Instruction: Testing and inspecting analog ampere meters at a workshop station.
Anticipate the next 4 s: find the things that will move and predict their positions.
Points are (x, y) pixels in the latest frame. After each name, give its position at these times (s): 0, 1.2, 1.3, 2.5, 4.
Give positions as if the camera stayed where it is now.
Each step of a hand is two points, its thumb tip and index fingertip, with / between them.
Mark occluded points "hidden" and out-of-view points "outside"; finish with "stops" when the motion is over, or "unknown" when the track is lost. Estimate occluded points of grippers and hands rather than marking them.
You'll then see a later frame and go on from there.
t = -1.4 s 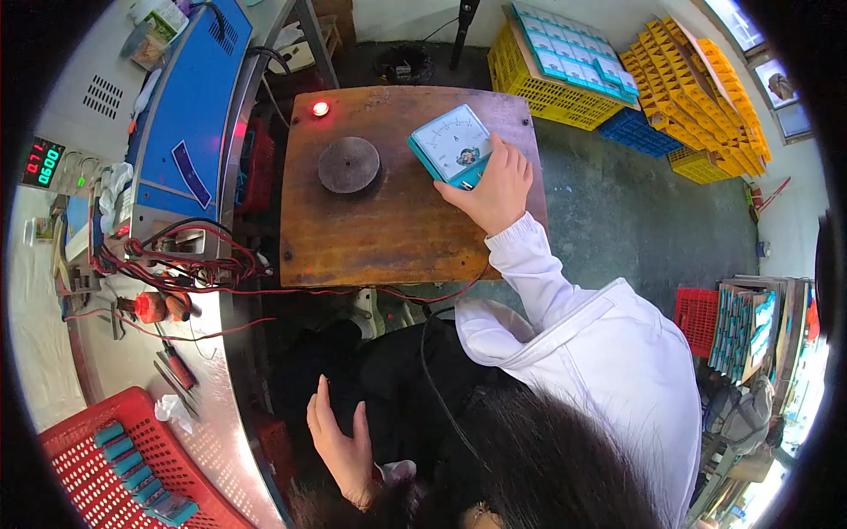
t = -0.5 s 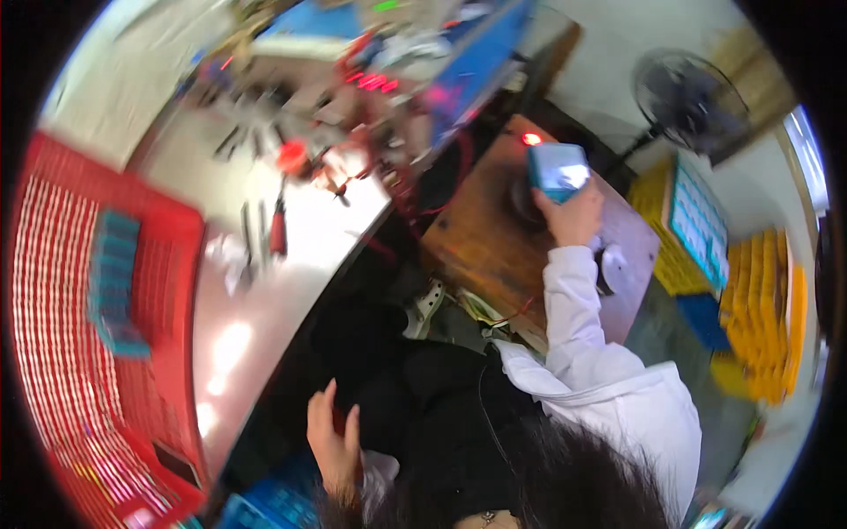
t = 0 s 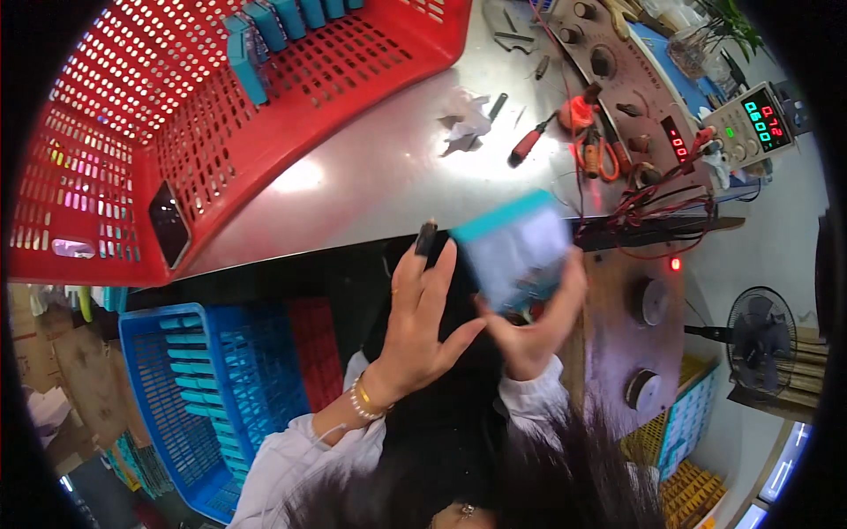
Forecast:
teal analog ammeter: (516, 254) (406, 194) (409, 198) (677, 319) (446, 218)
red alligator clip test lead: (535, 312) (442, 250) (444, 254) hidden (472, 277)
black alligator clip test lead: hidden (413, 256) (415, 260) hidden (447, 283)
left hand: (474, 315)/(451, 242) (413, 234)/(369, 163) (414, 234)/(371, 163) (562, 339)/(574, 272) (448, 259)/(397, 174)
right hand: (484, 298)/(576, 249) (438, 262)/(462, 239) (440, 263)/(458, 244) (646, 324)/(686, 341) (466, 285)/(516, 228)

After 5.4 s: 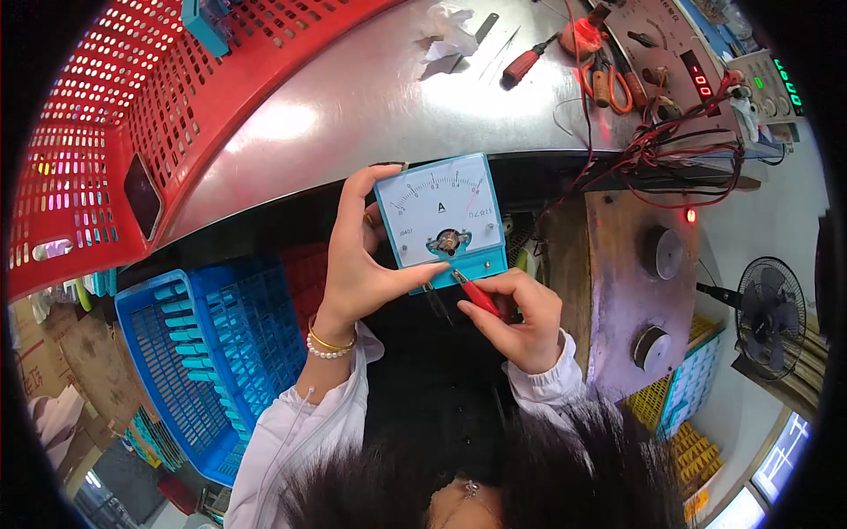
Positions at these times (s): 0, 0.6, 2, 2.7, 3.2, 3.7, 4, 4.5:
teal analog ammeter: (206, 26) (206, 26) (206, 26) (195, 31) (230, 91) (389, 140) (385, 143) (383, 144)
red alligator clip test lead: (478, 295) (479, 296) hidden (435, 264) (502, 266) (406, 247) (411, 243) (409, 215)
black alligator clip test lead: (435, 303) (434, 307) hidden (425, 260) (491, 256) (378, 220) (376, 223) (363, 228)
left hand: (445, 267)/(397, 167) (436, 268)/(384, 167) (176, 374)/(177, 380) outside (218, 107)/(164, 73) (361, 184)/(302, 106) (359, 189)/(289, 111) (361, 192)/(293, 114)
right hand: (465, 307)/(479, 284) (465, 306)/(479, 297) (432, 249)/(442, 233) (434, 268)/(439, 254) (488, 262)/(498, 249) (387, 236)/(397, 226) (386, 243)/(405, 223) (410, 223)/(423, 217)

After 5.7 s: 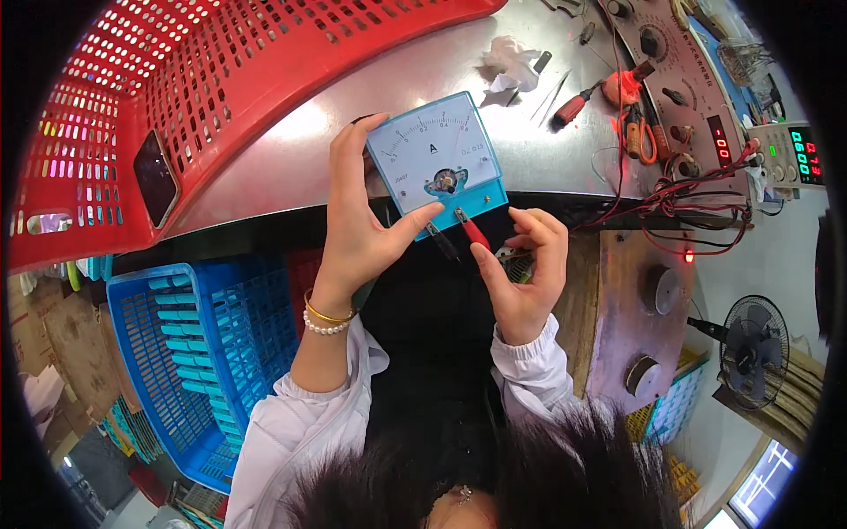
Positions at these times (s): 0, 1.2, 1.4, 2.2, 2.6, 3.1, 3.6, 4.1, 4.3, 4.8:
teal analog ammeter: (437, 164) (691, 288) (693, 273) (468, 159) (458, 159) (441, 159) (445, 155) (374, 179) (140, 318) (192, 426)
red alligator clip test lead: (474, 233) hidden hidden (506, 230) (488, 229) (467, 227) (479, 233) (466, 277) (454, 269) (466, 261)
left hand: (437, 210)/(381, 121) (526, 267)/(545, 231) (510, 250)/(524, 215) (473, 210)/(425, 100) (457, 202)/(406, 93) (440, 199)/(390, 93) (442, 196)/(393, 94) (385, 241)/(280, 169) (141, 352)/(93, 361) (175, 412)/(165, 428)
right hand: (472, 249)/(512, 212) (678, 278)/(700, 314) (676, 261)/(699, 298) (457, 239)/(550, 151) unknown

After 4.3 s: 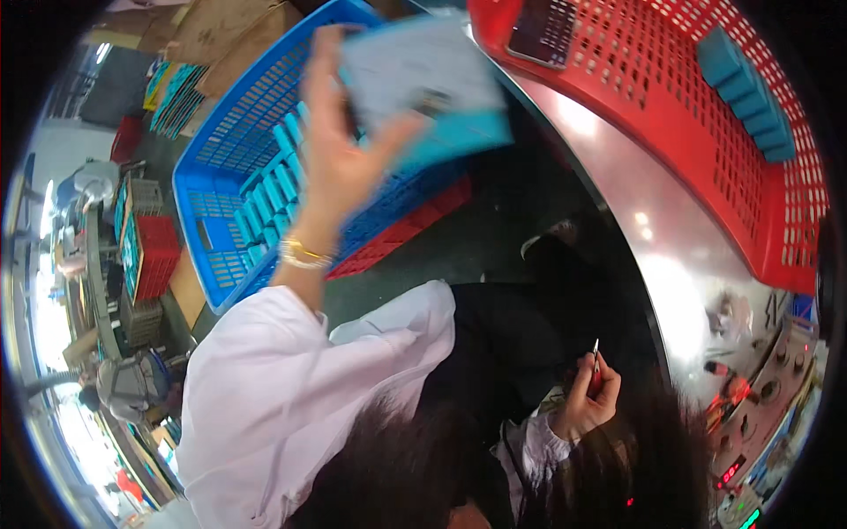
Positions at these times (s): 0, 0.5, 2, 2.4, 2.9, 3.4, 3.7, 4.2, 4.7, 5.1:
teal analog ammeter: (423, 95) (243, 173) hidden hidden hidden hidden hidden hidden hidden hidden
teal analog ammeter: (719, 57) (719, 57) (719, 57) (657, 67) (635, 172) (641, 298) (641, 300) (636, 292) (634, 292) (630, 294)
teal analog ammeter: (719, 75) (719, 75) (719, 75) (690, 87) (696, 76) stops
red alligator clip test lead: (596, 370) (584, 364) (612, 394) (591, 392) (575, 388) (591, 374) (589, 378) (612, 359) (608, 363) (615, 376)
black alligator clip test lead: hidden hidden hidden hidden (576, 378) (601, 346) (595, 344) (607, 351) stops
left hand: (420, 126)/(345, 43) (254, 149)/(226, 145) (781, 142)/(772, 93) (750, 127)/(740, 80) (635, 210)/(673, 126) (629, 331)/(687, 228) (626, 331)/(684, 227) (625, 328)/(684, 219) (623, 330)/(682, 220) (621, 341)/(675, 236)
right hand: (588, 357)/(594, 354) (581, 363)/(588, 359) (609, 390)/(615, 393) (589, 389)/(599, 390) (570, 378)/(583, 379) (586, 358)/(602, 365) (577, 356)/(608, 362) (606, 357)/(613, 372) (600, 359)/(614, 365) (595, 355)/(660, 378)

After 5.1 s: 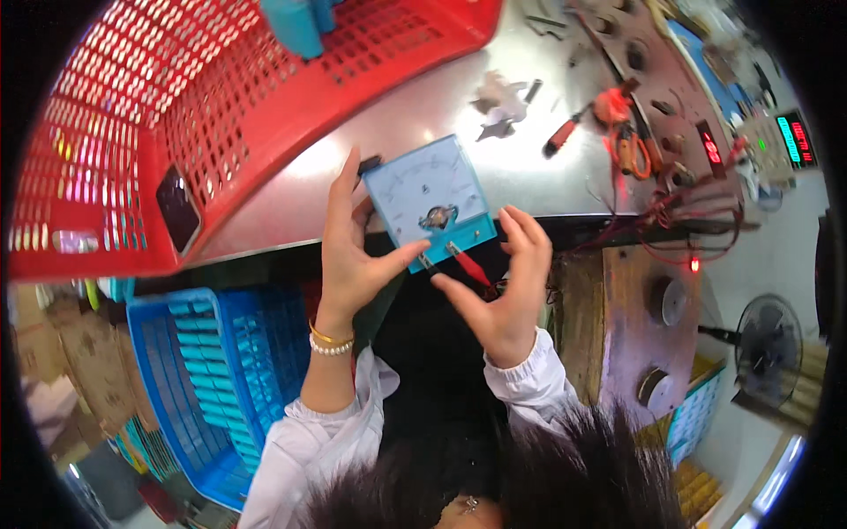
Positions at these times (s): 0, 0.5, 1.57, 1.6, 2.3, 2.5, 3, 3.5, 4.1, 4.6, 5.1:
teal analog ammeter: (429, 202) (643, 348) (676, 382) (676, 382) (678, 380) (674, 365) (406, 172) (386, 192) (383, 193) (383, 188) (372, 194)
red alligator clip test lead: (471, 267) hidden hidden hidden hidden hidden (440, 236) (418, 253) (419, 255) (412, 270) (395, 264)
black alligator clip test lead: (435, 274) hidden hidden hidden hidden hidden hidden (384, 262) (381, 262) (383, 258) (376, 260)
left hand: (438, 248)/(362, 149) (491, 327)/(507, 288) (565, 337)/(587, 296) (565, 339)/(588, 298) (561, 333)/(579, 292) (532, 313)/(553, 279) (410, 225)/(364, 122) (386, 230)/(302, 140) (385, 232)/(319, 145) (383, 227)/(327, 150) (372, 231)/(320, 157)
right hand: (449, 274)/(507, 214) (614, 352)/(656, 364) (659, 378)/(682, 403) (659, 379)/(682, 403) (658, 379)/(684, 400) (652, 359)/(685, 379) (389, 249)/(474, 155) (412, 265)/(443, 231) (411, 262)/(422, 246) (400, 277)/(407, 257) (385, 272)/(392, 255)

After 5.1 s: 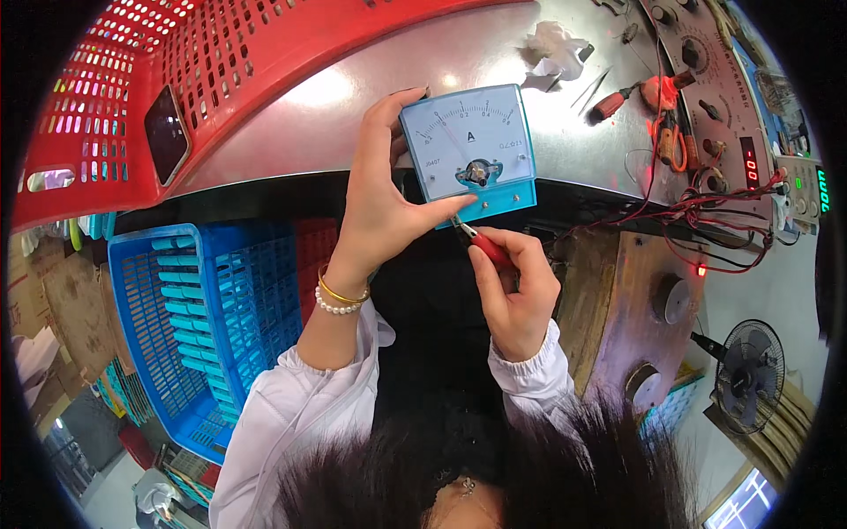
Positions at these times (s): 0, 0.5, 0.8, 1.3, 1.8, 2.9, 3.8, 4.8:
teal analog ammeter: (468, 155) (481, 151) (214, 239) (191, 387) hidden hidden hidden hidden
teal analog ammeter: outside outside outside outside outside (452, 17) (526, 96) (519, 104)
red alligator clip test lead: (487, 246) (486, 251) (547, 281) (547, 243) (530, 255) (587, 241) (564, 185) (558, 172)
black alligator clip test lead: (463, 237) (471, 241) (520, 272) hidden hidden (578, 236) (533, 167) (529, 173)
left hand: (469, 202)/(422, 94) (472, 196)/(429, 86) (248, 274)/(139, 215) (179, 387)/(171, 389) (179, 362)/(177, 369) (454, 27)/outside (515, 132)/(480, 23) (518, 144)/(485, 38)
right hand: (472, 253)/(485, 235) (458, 255)/(477, 237) (527, 278)/(536, 274) (530, 239)/(537, 230) (518, 253)/(526, 244) (571, 238)/(583, 232) (550, 189)/(573, 177) (547, 185)/(595, 150)

